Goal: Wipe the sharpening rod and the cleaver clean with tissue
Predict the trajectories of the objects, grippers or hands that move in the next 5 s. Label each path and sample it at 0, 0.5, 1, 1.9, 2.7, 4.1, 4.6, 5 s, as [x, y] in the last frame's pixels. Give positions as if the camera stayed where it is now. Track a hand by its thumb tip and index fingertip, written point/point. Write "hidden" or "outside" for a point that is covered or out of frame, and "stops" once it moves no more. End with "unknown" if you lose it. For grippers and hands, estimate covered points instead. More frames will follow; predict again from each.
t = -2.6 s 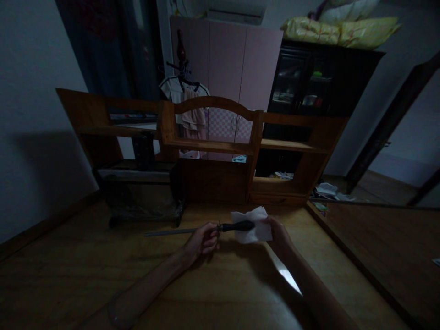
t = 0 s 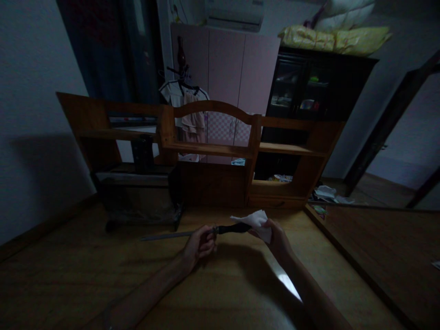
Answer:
sharpening rod with black handle: [201, 232] [197, 231] [205, 252] [205, 242] [209, 237] stops
white tissue: [255, 223] [249, 220] [249, 222] [250, 222] [241, 248] [240, 236] [241, 235] [253, 234]
left hand: [212, 226]/[209, 239] [211, 223]/[207, 238] [224, 238]/[223, 248] [224, 236]/[222, 246] [222, 233]/[217, 247] [223, 235]/[216, 245] stops
right hand: [263, 222]/[259, 224] [256, 221]/[251, 223] [255, 220]/[251, 221] [258, 219]/[254, 221] [244, 232]/[245, 246] [252, 235]/[251, 239] [252, 230]/[249, 232] [260, 226]/[258, 227]

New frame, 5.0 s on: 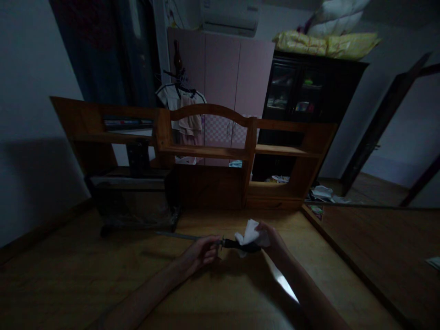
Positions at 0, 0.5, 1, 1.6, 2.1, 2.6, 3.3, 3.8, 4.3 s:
white tissue: [250, 236] [233, 245] [233, 242] [233, 239] [245, 238] [246, 231] [237, 243] [241, 240] [245, 238]
left hand: [220, 236]/[213, 246] [222, 243]/[219, 248] [216, 232]/[209, 242] [221, 242]/[218, 248] [218, 236]/[213, 245] [224, 243]/[220, 251] [219, 240]/[217, 246] [220, 235]/[215, 247] [221, 236]/[217, 257]
right hand: [257, 227]/[255, 229] [245, 233]/[241, 236] unknown

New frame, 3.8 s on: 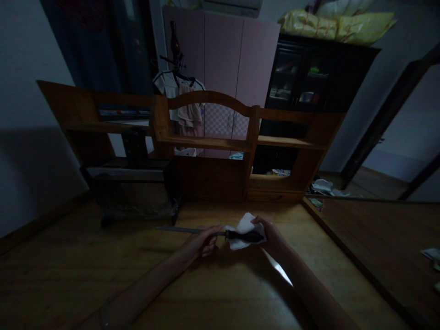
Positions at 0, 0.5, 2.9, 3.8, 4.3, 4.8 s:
white tissue: [242, 232] [246, 230] [257, 223] [239, 230] [247, 228] [258, 222]
left hand: [221, 226]/[216, 238] [222, 227]/[218, 247] [221, 226]/[212, 241] [221, 230]/[212, 243] [221, 229]/[212, 241] [218, 225]/[208, 237]

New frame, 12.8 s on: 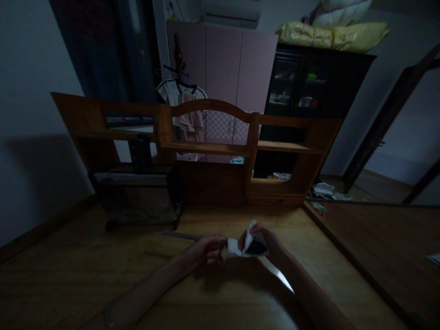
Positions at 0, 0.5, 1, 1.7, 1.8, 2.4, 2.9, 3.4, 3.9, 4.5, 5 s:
sharpening rod with black handle: [210, 241] [206, 235] [204, 234] [201, 233] [200, 234] [204, 243] [202, 240] [203, 243] [200, 238] [198, 234] [197, 234]
white tissue: [247, 241] hidden hidden [257, 223] [255, 223] [244, 218] [255, 211] [224, 221] [229, 220] [229, 225] [228, 227]
left hand: [224, 237]/[218, 246] [221, 229]/[213, 240] [218, 227]/[211, 236] [215, 225]/[209, 237] [216, 224]/[210, 238] [220, 229]/[222, 236] [219, 224]/[223, 231] [220, 228]/[226, 230] [216, 223]/[220, 234] [214, 223]/[215, 236] [212, 225]/[209, 239]

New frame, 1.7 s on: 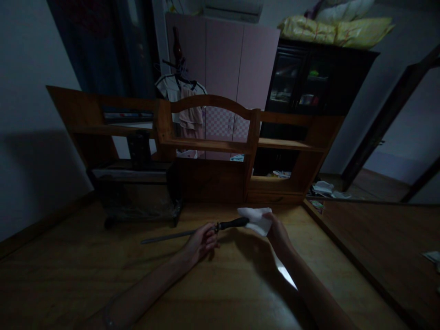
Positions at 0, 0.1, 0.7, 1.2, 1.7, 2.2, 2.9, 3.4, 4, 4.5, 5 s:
sharpening rod with black handle: [201, 230] [200, 231] [204, 240] [202, 237] [202, 240] [200, 235] [198, 231] [197, 231] [199, 230] stops
white tissue: [256, 220] [255, 220] [244, 216] [255, 208] [224, 218] [229, 218] [229, 222] [228, 224] [234, 226] [240, 207] [218, 226]
left hand: [215, 222]/[209, 234] [216, 222]/[210, 235] [220, 226]/[222, 233] [219, 221]/[223, 228] [220, 225]/[226, 227] [216, 220]/[220, 231] [214, 220]/[215, 233] [212, 222]/[209, 236] [210, 223]/[205, 240] [214, 222]/[209, 239] [206, 220]/[203, 234]
right hand: [264, 215]/[259, 212] [261, 215]/[257, 212] [250, 217]/[244, 217] [261, 215]/[256, 213] [236, 236]/[226, 222] [240, 235]/[230, 221] [237, 240]/[227, 222] [236, 247]/[224, 228] [246, 245]/[233, 229] [250, 225]/[242, 210] [233, 248]/[218, 232]

